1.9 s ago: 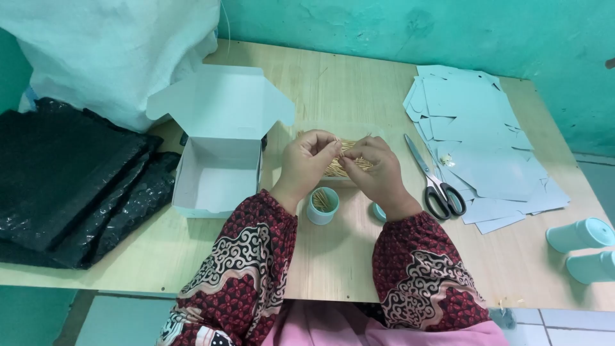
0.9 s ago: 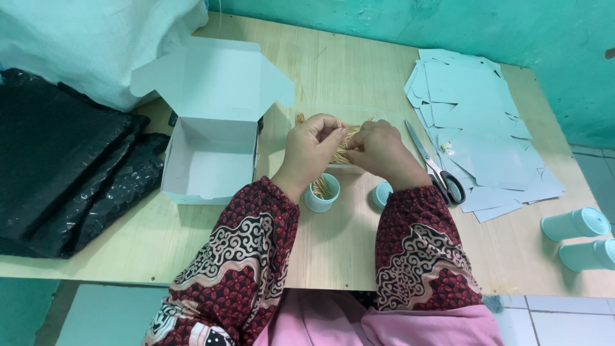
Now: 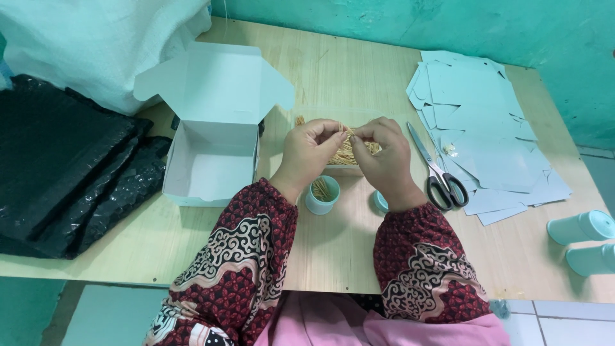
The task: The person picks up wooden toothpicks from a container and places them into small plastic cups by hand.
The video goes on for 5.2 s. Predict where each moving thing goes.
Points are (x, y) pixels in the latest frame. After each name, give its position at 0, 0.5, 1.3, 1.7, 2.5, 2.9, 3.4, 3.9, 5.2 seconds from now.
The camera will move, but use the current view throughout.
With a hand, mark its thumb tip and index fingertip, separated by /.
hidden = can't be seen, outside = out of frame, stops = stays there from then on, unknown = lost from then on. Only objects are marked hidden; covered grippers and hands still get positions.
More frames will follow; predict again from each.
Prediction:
small bunch of wooden toothpicks: (347, 133) (344, 132) (334, 128) (340, 130) (346, 145) (350, 145) (339, 169) (338, 174) (323, 191)
left hand: (344, 134)/(349, 129) (342, 133)/(344, 130) (337, 126)/(339, 127) (341, 130)/(342, 129) (346, 147)/(350, 145) (352, 151)/(355, 146) (336, 175)/(344, 169) (334, 176)/(345, 171) (309, 180)/(327, 190)
right hand: (354, 137)/(351, 136) (347, 138)/(344, 135) (346, 142)/(343, 140) (345, 144)/(342, 147) (333, 173)/(346, 116) (330, 180)/(351, 122) (347, 171)/(344, 160) (340, 174)/(344, 170) (333, 186)/(333, 183)

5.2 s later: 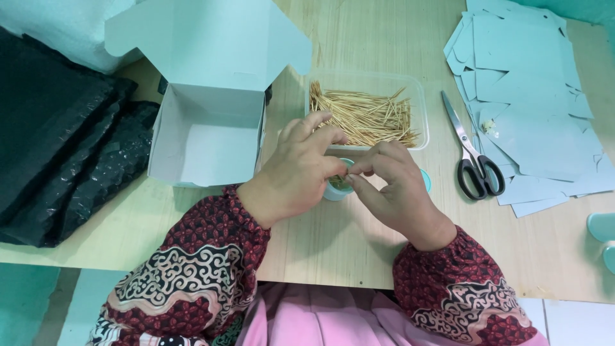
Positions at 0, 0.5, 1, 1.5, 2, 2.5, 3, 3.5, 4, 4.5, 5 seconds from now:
single wooden toothpick: (373, 209) (373, 209) (373, 209) (379, 180) (387, 145) (397, 102) hidden hidden hidden hidden hidden
left hand: (323, 164)/(343, 177) (343, 158)/(338, 164) (333, 159)/(342, 168) (383, 231)/(370, 239) (370, 218)/(367, 221) (366, 102)/(370, 98) (361, 94)/(366, 88) (361, 92)/(365, 88) (350, 115)/(349, 120) (349, 113)/(348, 123) (362, 103)/(366, 103)
right hand: (351, 174)/(353, 172) (347, 173)/(341, 168) (361, 174)/(353, 168) (387, 225)/(391, 225) (382, 225)/(391, 228) (411, 104)/(407, 95) (371, 114)/(370, 110) (378, 112)/(381, 109) (371, 125)/(376, 121) (373, 126)/(379, 127) (389, 115)/(391, 114)

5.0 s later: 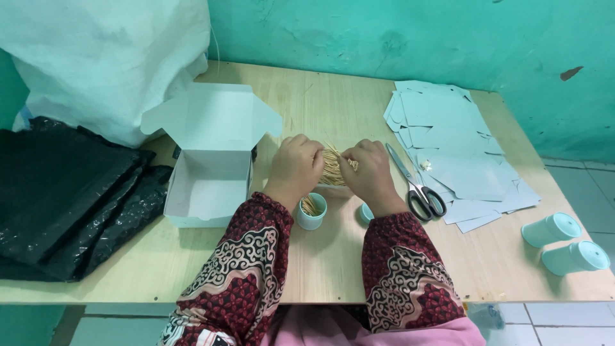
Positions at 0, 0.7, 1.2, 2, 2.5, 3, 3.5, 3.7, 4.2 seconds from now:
small bunch of wooden toothpicks: (335, 152) (329, 151) (316, 143) (322, 157) (331, 164) (328, 164) (330, 183) (328, 188) (322, 191)
left hand: (320, 151)/(323, 151) (332, 155)/(334, 150) (317, 140)/(321, 145) (328, 153)/(325, 160) (335, 170)/(335, 170) (331, 170)/(329, 172) (328, 191)/(329, 191) (328, 190)/(329, 192) (322, 191)/(322, 191)
right hand: (342, 158)/(343, 158) (332, 159)/(331, 160) (329, 162)/(331, 160) (321, 188)/(331, 139) (323, 191)/(332, 140) (317, 195)/(333, 141) (335, 182)/(329, 171) (330, 191)/(330, 182) (325, 187)/(327, 186)

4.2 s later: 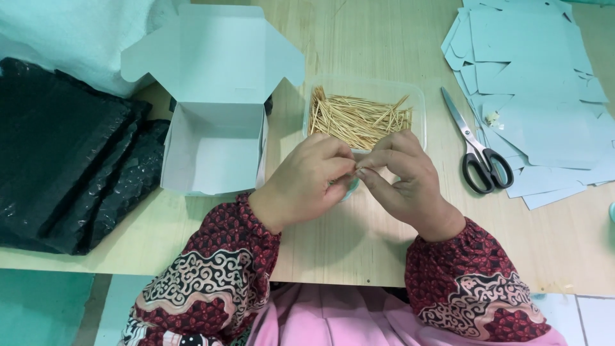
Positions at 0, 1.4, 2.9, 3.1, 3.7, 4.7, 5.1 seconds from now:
small bunch of wooden toothpicks: (355, 173) (335, 179) hidden hidden hidden hidden hidden
small bunch of wooden toothpicks: hidden hidden hidden hidden hidden (379, 105) (377, 118)
left hand: (354, 172)/(354, 173) (318, 159)/(333, 167) (350, 124)/(348, 126) (351, 125)/(348, 126) (349, 124)/(351, 122) (366, 115)/(364, 91) (383, 122)/(383, 117)
right hand: (359, 169)/(361, 168) (348, 174)/(342, 170) (366, 139)/(372, 131) (363, 138)/(371, 132) (367, 133)/(373, 136) (393, 112)/(390, 116) (384, 121)/(377, 124)

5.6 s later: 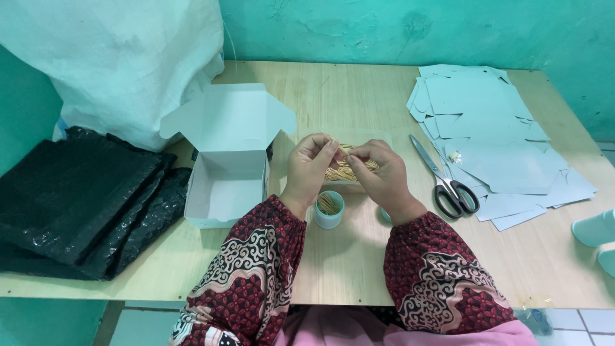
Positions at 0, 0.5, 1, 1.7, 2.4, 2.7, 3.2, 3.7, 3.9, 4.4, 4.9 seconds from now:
small bunch of wooden toothpicks: (339, 148) (343, 149) (337, 145) (355, 167) (355, 163) (355, 165) (347, 187) (343, 194) (328, 202) stops
left hand: (336, 142)/(336, 146) (344, 149)/(345, 144) (343, 148)/(347, 149) (360, 176)/(360, 175) (360, 170)/(358, 170) (358, 174)/(359, 176) (344, 197)/(346, 198) (344, 197)/(344, 199) (341, 201)/(340, 200) (318, 187)/(329, 195) (317, 185)/(322, 196)
right hand: (348, 158)/(346, 153) (351, 158)/(345, 156) (343, 187)/(354, 133) (346, 196)/(351, 139) (359, 159)/(358, 153) (357, 161)/(355, 163) (350, 187)/(348, 177) (346, 189)/(345, 187) (346, 187)/(346, 187) (341, 196)/(339, 195) (338, 200)/(336, 200)

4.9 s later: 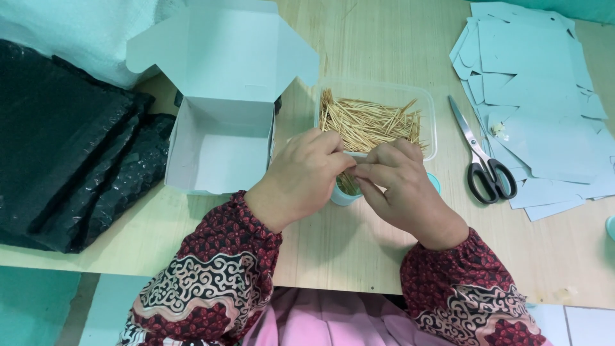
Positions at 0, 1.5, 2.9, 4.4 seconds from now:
small bunch of wooden toothpicks: hidden hidden (407, 110) (379, 107)
left hand: (336, 158)/(341, 171) (357, 121)/(353, 128) (364, 103)/(370, 92) (377, 105)/(383, 104)
right hand: (358, 176)/(356, 176) (372, 134)/(378, 132) (417, 121)/(413, 123) (406, 121)/(403, 122)

